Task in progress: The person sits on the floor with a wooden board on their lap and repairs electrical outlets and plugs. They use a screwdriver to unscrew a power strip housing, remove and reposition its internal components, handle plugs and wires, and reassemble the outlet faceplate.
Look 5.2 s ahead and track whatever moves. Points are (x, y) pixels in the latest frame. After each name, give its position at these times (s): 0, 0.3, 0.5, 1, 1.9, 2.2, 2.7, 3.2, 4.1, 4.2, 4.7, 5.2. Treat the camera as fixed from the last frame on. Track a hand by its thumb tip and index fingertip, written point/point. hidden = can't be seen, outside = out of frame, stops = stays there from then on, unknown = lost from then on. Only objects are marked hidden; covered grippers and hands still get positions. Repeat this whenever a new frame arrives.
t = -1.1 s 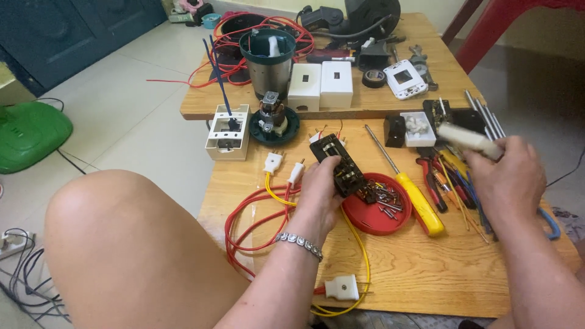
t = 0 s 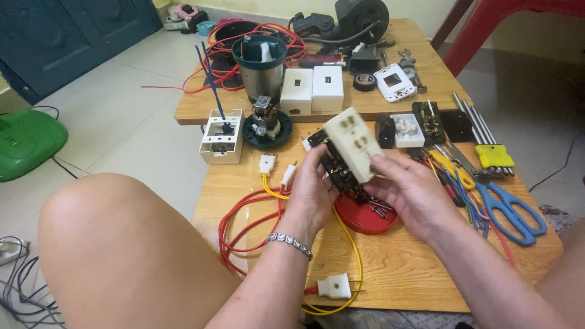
white power strip faceplate: (354, 144) (345, 154) (343, 154) (345, 154) (339, 159) (341, 159) (341, 162) (344, 162) (369, 169) (375, 162) (379, 159) (381, 159)
black power strip base with contacts: (335, 167) (332, 166) (333, 165) (336, 165) hidden hidden hidden hidden (361, 169) (368, 165) (375, 163) (378, 165)
left hand: (324, 145)/(328, 142) (307, 126)/(328, 139) (351, 146)/(336, 137) (344, 144)/(334, 138) (345, 140)/(336, 142) (354, 148)/(337, 144) (354, 148)/(336, 150) (359, 152)/(339, 148) (384, 176)/(357, 150) (380, 172)/(351, 146) (372, 166)/(349, 146) (370, 156)/(352, 143)
right hand: (375, 154)/(371, 153) (360, 164)/(365, 161) (358, 167)/(369, 160) (355, 165)/(366, 157) (344, 177)/(358, 161) (349, 175)/(358, 164) (345, 177)/(354, 164) (346, 183)/(356, 162) (392, 148)/(382, 146) (405, 140)/(394, 142) (407, 134)/(394, 126) (411, 136)/(395, 132)

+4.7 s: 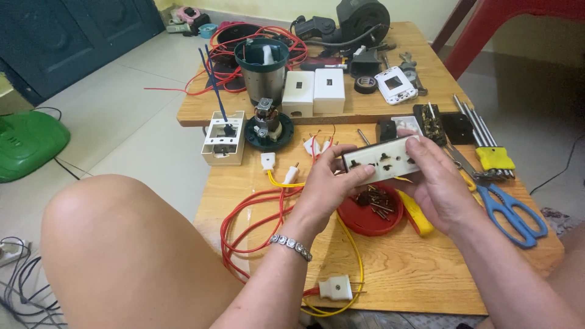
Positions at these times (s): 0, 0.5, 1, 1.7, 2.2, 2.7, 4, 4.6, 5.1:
white power strip faceplate: (382, 161) (384, 161) (386, 164) (387, 165) (387, 166) (387, 164) (389, 171) (387, 168) (378, 151)
black power strip base with contacts: (378, 165) (381, 167) (384, 173) (387, 176) (388, 177) (387, 175) (386, 168) (385, 170) (377, 161)
left hand: (375, 168)/(352, 148) (373, 158)/(355, 145) (389, 179)/(368, 146) (385, 178)/(366, 148) (394, 188)/(368, 147) (391, 186)/(367, 151) (391, 182)/(368, 150) (386, 177)/(371, 144) (384, 174)/(349, 142)
right hand: (411, 136)/(397, 128) (414, 138)/(398, 134) (418, 134)/(406, 131) (418, 136)/(403, 138) (425, 133)/(401, 136) (420, 135)/(402, 138) (411, 137)/(409, 142) (412, 133)/(399, 136) (396, 154)/(402, 132)

